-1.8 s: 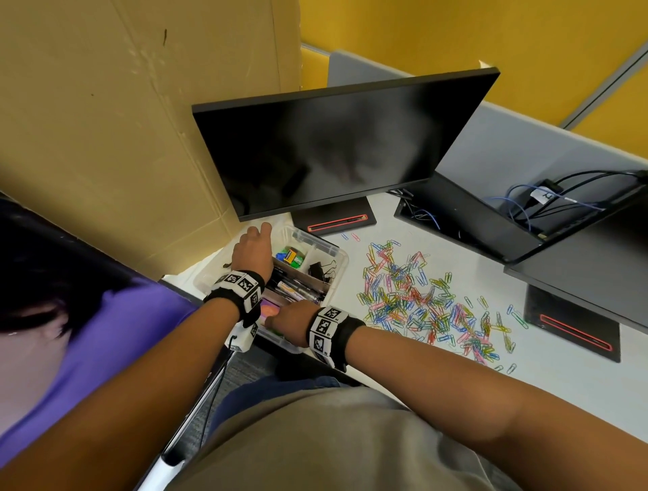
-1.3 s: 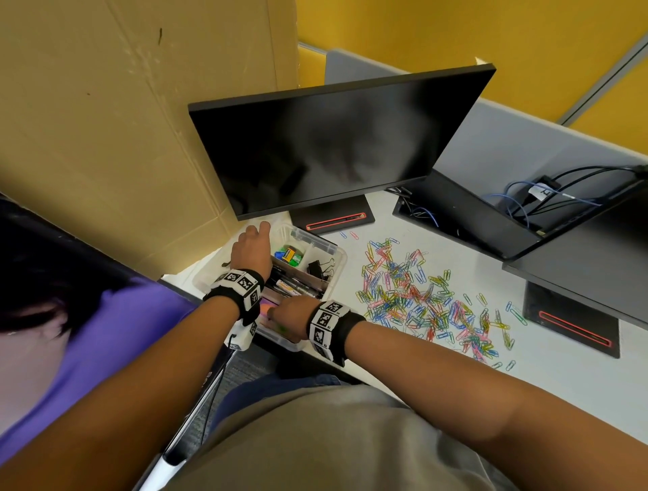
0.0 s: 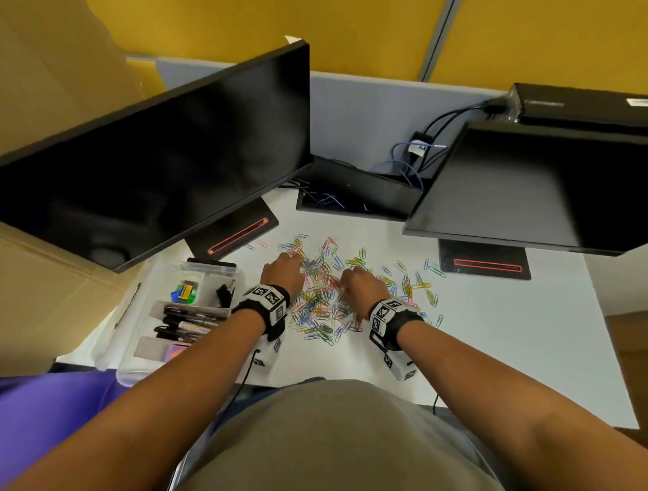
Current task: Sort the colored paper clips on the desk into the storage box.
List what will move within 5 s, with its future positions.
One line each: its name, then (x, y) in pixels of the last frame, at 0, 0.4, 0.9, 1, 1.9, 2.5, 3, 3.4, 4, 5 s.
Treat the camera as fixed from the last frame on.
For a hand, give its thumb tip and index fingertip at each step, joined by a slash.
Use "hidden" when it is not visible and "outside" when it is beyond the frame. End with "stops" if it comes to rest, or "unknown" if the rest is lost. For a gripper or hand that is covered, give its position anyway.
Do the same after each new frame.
small bunch of colored paper clips: hidden hidden hidden hidden (335, 274) (277, 260) (206, 276) (219, 290) hidden hidden
small bunch of colored paper clips: hidden hidden hidden hidden (369, 275) (300, 256) (232, 255) (217, 258) (211, 264) (231, 270)
left hand: (296, 271)/(299, 262) (320, 296)/(310, 267) (338, 291)/(339, 277) (338, 286)/(340, 280) (325, 275)/(331, 273) (275, 261)/(275, 257) (202, 274)/(204, 273) (212, 286)/(212, 284) (188, 281)/(199, 277) (206, 274)/(210, 270)
right hand: (350, 289)/(345, 282) (381, 280)/(382, 273) (379, 291)/(375, 286) (380, 291)/(376, 287) (371, 278)/(370, 275) (305, 260)/(303, 257) (236, 257)/(233, 256) (221, 259)/(218, 259) (213, 267)/(208, 268) (233, 267)/(226, 268)

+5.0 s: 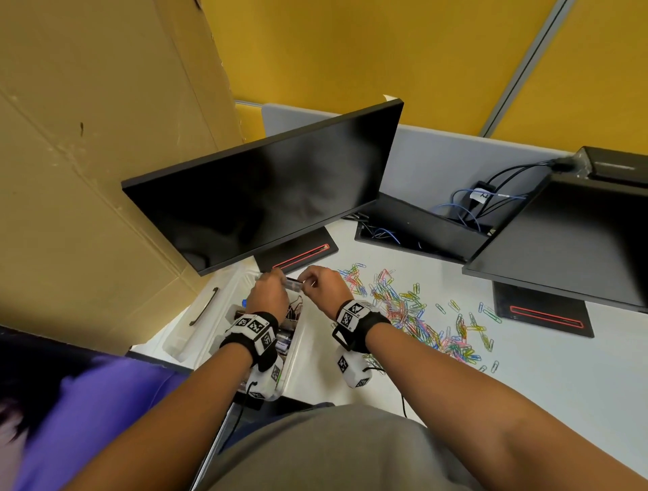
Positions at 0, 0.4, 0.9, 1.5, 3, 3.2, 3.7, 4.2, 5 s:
small bunch of colored paper clips: hidden hidden hidden hidden hidden hidden (369, 293) (361, 280) (290, 295)
small bunch of colored paper clips: hidden hidden hidden hidden hidden hidden (392, 296) (372, 284) (303, 277)
left hand: (280, 286)/(284, 283) (325, 272)/(330, 267) (353, 285)/(348, 270) (347, 279)/(325, 266) (363, 298)/(366, 296) (360, 296)/(365, 291) (361, 292)/(367, 292) (348, 277)/(356, 278) (281, 290)/(289, 291)
right hand: (306, 282)/(299, 283) (358, 285)/(349, 283) (391, 305)/(385, 292) (389, 295)/(388, 271) (395, 303)/(390, 302) (396, 298)/(391, 300) (396, 294)/(394, 292) (376, 284)/(373, 282) (304, 278)/(301, 275)

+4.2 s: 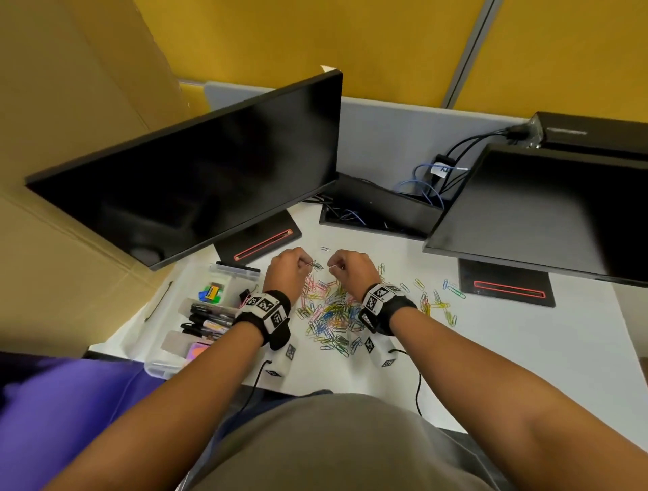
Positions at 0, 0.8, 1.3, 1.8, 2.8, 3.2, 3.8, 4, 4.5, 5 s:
small bunch of colored paper clips: (316, 265) (244, 285) hidden hidden hidden hidden hidden hidden hidden hidden
small bunch of colored paper clips: (330, 268) (255, 266) (246, 271) (236, 292) hidden hidden hidden hidden hidden hidden
left hand: (303, 263)/(311, 263) (234, 281)/(243, 281) (228, 287)/(233, 280) (223, 294)/(223, 288) (304, 272)/(306, 266) (322, 300)/(309, 283) (344, 308)/(330, 284) (345, 303)/(339, 289) (339, 293)/(341, 290) (335, 285)/(336, 287)
right hand: (333, 268)/(330, 266) (256, 266)/(254, 264) (248, 272)/(244, 271) (238, 288)/(236, 292) (341, 273)/(335, 270) (374, 293)/(373, 287) (374, 305)/(373, 290) (376, 303)/(373, 297) (379, 300)/(375, 300) (370, 298)/(369, 294)

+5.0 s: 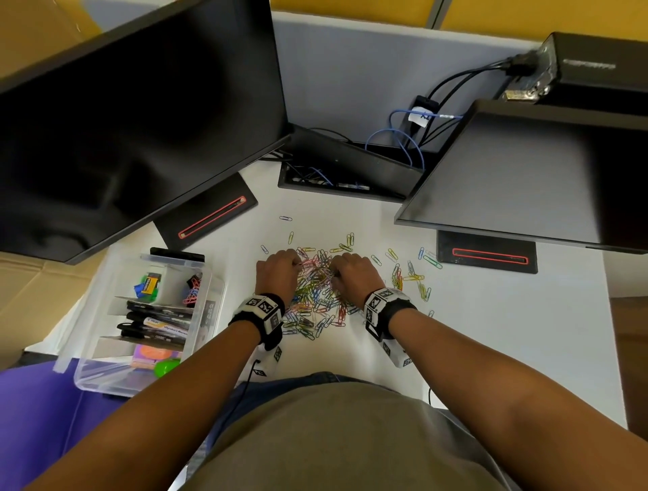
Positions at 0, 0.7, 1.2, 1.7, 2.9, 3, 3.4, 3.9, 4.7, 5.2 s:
bunch of mostly pink paper clips: hidden (306, 258) (308, 253) (280, 239) (164, 270) (171, 274) (175, 285) (180, 297) hidden hidden
left hand: (296, 264)/(297, 266) (300, 260)/(302, 260) (299, 256)/(301, 257) (273, 241)/(274, 238) (157, 278)/(158, 273) (162, 278)/(165, 272) (159, 291)/(163, 268) (155, 292)/(158, 259) (223, 265)/(229, 254) (286, 289)/(280, 270)
right hand: (336, 276)/(336, 270) (327, 275)/(331, 267) (315, 259)/(313, 262) (279, 260)/(283, 249) (178, 276)/(179, 271) (183, 275)/(186, 269) (185, 279)/(181, 272) (189, 276)/(188, 274) (257, 260)/(254, 254) (328, 277)/(329, 270)

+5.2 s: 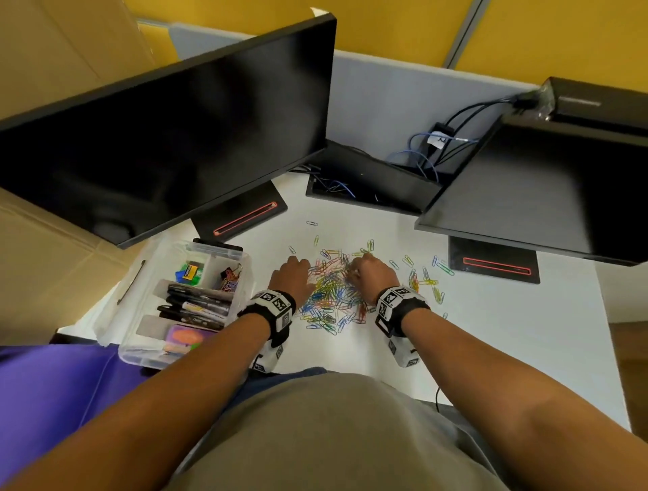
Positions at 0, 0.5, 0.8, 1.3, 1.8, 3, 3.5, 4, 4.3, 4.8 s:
bunch of orange and red paper clips: hidden hidden (328, 284) (332, 277) (325, 268) (222, 245) (221, 273) hidden hidden hidden
small bunch of colored paper clips: hidden hidden (361, 280) (367, 276) (366, 260) (256, 227) (216, 243) (215, 265) hidden hidden
left hand: (314, 283)/(307, 267) (322, 300)/(314, 273) (326, 289)/(320, 285) (324, 274)/(324, 275) (322, 268)/(323, 267) (218, 244)/(220, 245) (211, 272)/(217, 267) (198, 273)/(203, 267) (196, 272)/(203, 267) (215, 263)/(218, 259)
right hand: (352, 274)/(353, 269) (363, 292)/(364, 278) (366, 285)/(365, 282) (371, 276)/(367, 273) (366, 263)/(364, 259) (261, 221)/(255, 214) (218, 241)/(212, 235) (218, 261)/(212, 260) (221, 266)/(212, 258) (237, 250)/(231, 247)

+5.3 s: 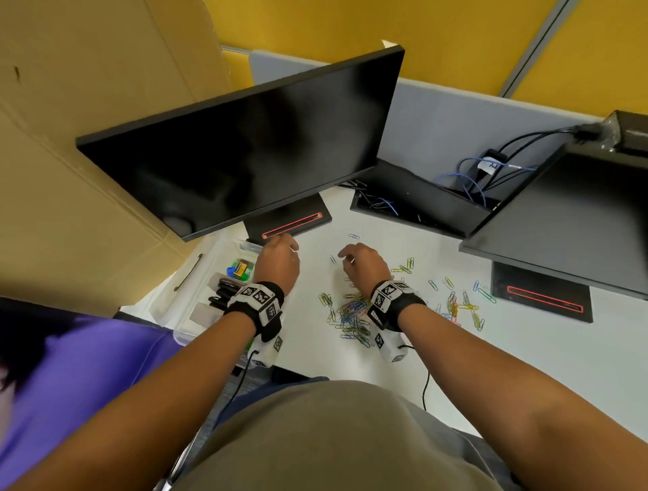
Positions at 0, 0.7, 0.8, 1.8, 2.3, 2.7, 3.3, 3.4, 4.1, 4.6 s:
small bunch of colored paper clips: hidden hidden hidden hidden hidden (364, 277) (359, 271) (356, 267) (283, 253) (277, 270)
small bunch of colored paper clips: hidden hidden hidden hidden (392, 288) (397, 286) (386, 282) (381, 279) (315, 256) (300, 256)
left hand: (291, 249)/(294, 247) (351, 258)/(352, 243) (354, 255)/(354, 238) (368, 299)/(365, 276) (362, 279)/(363, 280) (363, 275)/(362, 275) (357, 262)/(359, 263) (354, 259)/(355, 259) (273, 242)/(275, 244) (272, 262)/(277, 264)
right hand: (348, 259)/(341, 257) (406, 278)/(409, 265) (407, 277)/(412, 264) (386, 300)/(391, 288) (395, 288)/(394, 286) (396, 287)/(398, 284) (388, 282)/(388, 282) (382, 279)/(382, 279) (313, 259)/(313, 257) (299, 258)/(301, 254)

